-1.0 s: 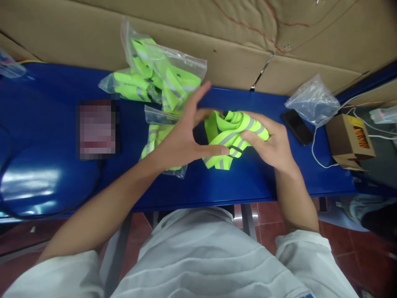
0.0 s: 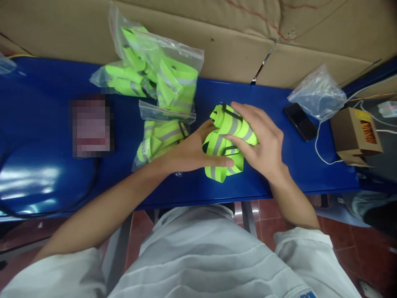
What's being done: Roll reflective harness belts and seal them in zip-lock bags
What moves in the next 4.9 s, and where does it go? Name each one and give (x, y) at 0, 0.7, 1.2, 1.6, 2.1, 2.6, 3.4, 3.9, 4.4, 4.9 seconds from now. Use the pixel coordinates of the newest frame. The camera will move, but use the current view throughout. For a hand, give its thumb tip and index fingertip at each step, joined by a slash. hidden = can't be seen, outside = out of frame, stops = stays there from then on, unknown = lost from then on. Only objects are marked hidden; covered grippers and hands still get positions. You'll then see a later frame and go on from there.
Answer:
neon yellow reflective harness belt: (230, 139) (229, 149) (224, 150) (217, 145) (228, 134) (233, 119) (231, 122) (209, 107) (204, 118) (220, 141)
clear zip-lock bag: (318, 94) (318, 94) (318, 94) (318, 94) (318, 94) (318, 94) (318, 94) (318, 94) (268, 101) (221, 107)
left hand: (234, 163)/(229, 132) (242, 179)/(240, 169) (234, 171)/(232, 177) (232, 169)/(228, 176) (232, 157)/(221, 157) (220, 135)/(207, 139) (236, 150)/(228, 127) (210, 126)/(203, 102) (200, 128)/(199, 111) (217, 152)/(220, 130)
right hand: (226, 140)/(228, 106) (227, 137)/(223, 123) (224, 131)/(217, 131) (208, 160)/(211, 125) (235, 125)/(224, 119) (248, 110)/(228, 106) (239, 130)/(235, 119) (278, 85)/(271, 79) unknown

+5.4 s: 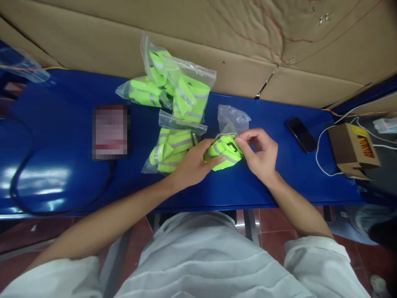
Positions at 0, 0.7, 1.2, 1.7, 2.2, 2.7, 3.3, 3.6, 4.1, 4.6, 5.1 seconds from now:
neon yellow reflective harness belt: (225, 151) (217, 142) (218, 140) (220, 143) (218, 145) (218, 141) (219, 139) (216, 136) (211, 134) (221, 127) (222, 131)
clear zip-lock bag: (233, 124) (230, 116) (229, 119) (228, 120) (220, 120) (216, 120) (215, 121) (209, 122) (205, 121) (213, 103) (214, 107)
left hand: (227, 158)/(223, 144) (223, 151)/(200, 132) (216, 149)/(209, 139) (223, 152)/(212, 143) (221, 157)/(210, 149) (220, 147)/(209, 141) (209, 144)/(212, 145) (213, 148)/(218, 146) (222, 153)/(230, 150) (213, 132)/(219, 128) (214, 136)/(223, 131)
right hand: (237, 140)/(239, 142) (227, 155)/(226, 153) (221, 157)/(223, 150) (222, 156)/(221, 149) (223, 160)/(221, 162) (220, 159)/(216, 143) (222, 158)/(217, 144) (225, 154)/(219, 143) (226, 146)/(226, 134) (240, 139)/(239, 130) (226, 153)/(237, 125)

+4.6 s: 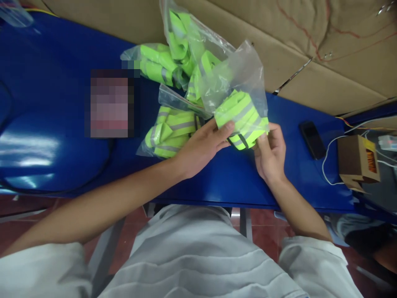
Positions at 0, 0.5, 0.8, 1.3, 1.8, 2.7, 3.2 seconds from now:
neon yellow reflective harness belt: (242, 121) (243, 125) (238, 124) (240, 119) (233, 118) (240, 122) (238, 131)
clear zip-lock bag: (238, 91) (239, 96) (233, 100) (235, 104) (234, 115) (240, 122) (240, 131)
left hand: (237, 125)/(240, 121) (236, 130)/(244, 125) (235, 132)/(243, 125) (240, 134)/(249, 126) (238, 129)/(245, 135) (236, 149)/(244, 135) (239, 154)/(240, 146)
right hand: (260, 136)/(259, 126) (242, 150)/(260, 120) (241, 149)/(255, 121) (238, 147)/(258, 122) (241, 151)/(252, 119) (249, 147)/(259, 130) (262, 144)/(266, 138)

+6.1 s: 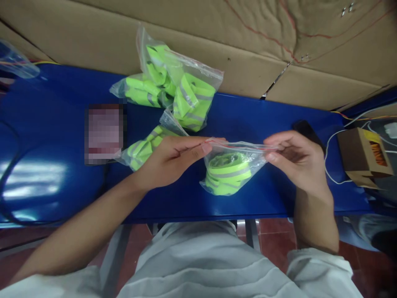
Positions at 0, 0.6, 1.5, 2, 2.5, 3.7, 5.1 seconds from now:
neon yellow reflective harness belt: (228, 173) (222, 178) (224, 183) (222, 173) (223, 170) (231, 174) (232, 179)
clear zip-lock bag: (231, 167) (225, 172) (226, 176) (224, 165) (226, 162) (233, 170) (235, 173)
left hand: (214, 151)/(227, 145) (204, 168)/(214, 160) unknown
right hand: (262, 157)/(267, 145) (258, 157)/(257, 154) (259, 163)/(254, 162) (262, 152)/(260, 148) (257, 147)/(260, 143) (257, 159)/(262, 160) (243, 168)/(244, 165)

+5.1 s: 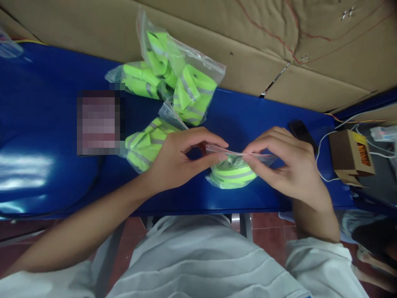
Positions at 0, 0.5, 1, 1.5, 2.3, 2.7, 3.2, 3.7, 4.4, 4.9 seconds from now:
neon yellow reflective harness belt: (233, 172) (230, 172) (232, 173) (232, 174) (238, 151) (243, 110) (245, 106) (227, 104) stops
clear zip-lock bag: (236, 166) (232, 166) (233, 167) (233, 169) (240, 144) (247, 100) (247, 102) (228, 100) stops
bagged neon reflective harness: (151, 142) (151, 142) (151, 142) (151, 142) (151, 142) (151, 142) (166, 139) (201, 138) (200, 145) (200, 145)
left hand: (228, 159)/(228, 151) (224, 156)/(224, 148) (226, 158)/(222, 146) (224, 158)/(222, 152) (213, 137)/(214, 122) (218, 176)/(223, 173) (173, 161)/(174, 136) (200, 160)/(203, 137) (102, 146)/(98, 133) (130, 148)/(121, 128)
right hand: (244, 161)/(245, 159) (241, 154)/(242, 157) (237, 155)/(242, 160) (233, 156)/(235, 156) (268, 122)/(264, 124) (275, 79)/(268, 83) (248, 108)/(259, 92) (236, 128)/(238, 104) stops

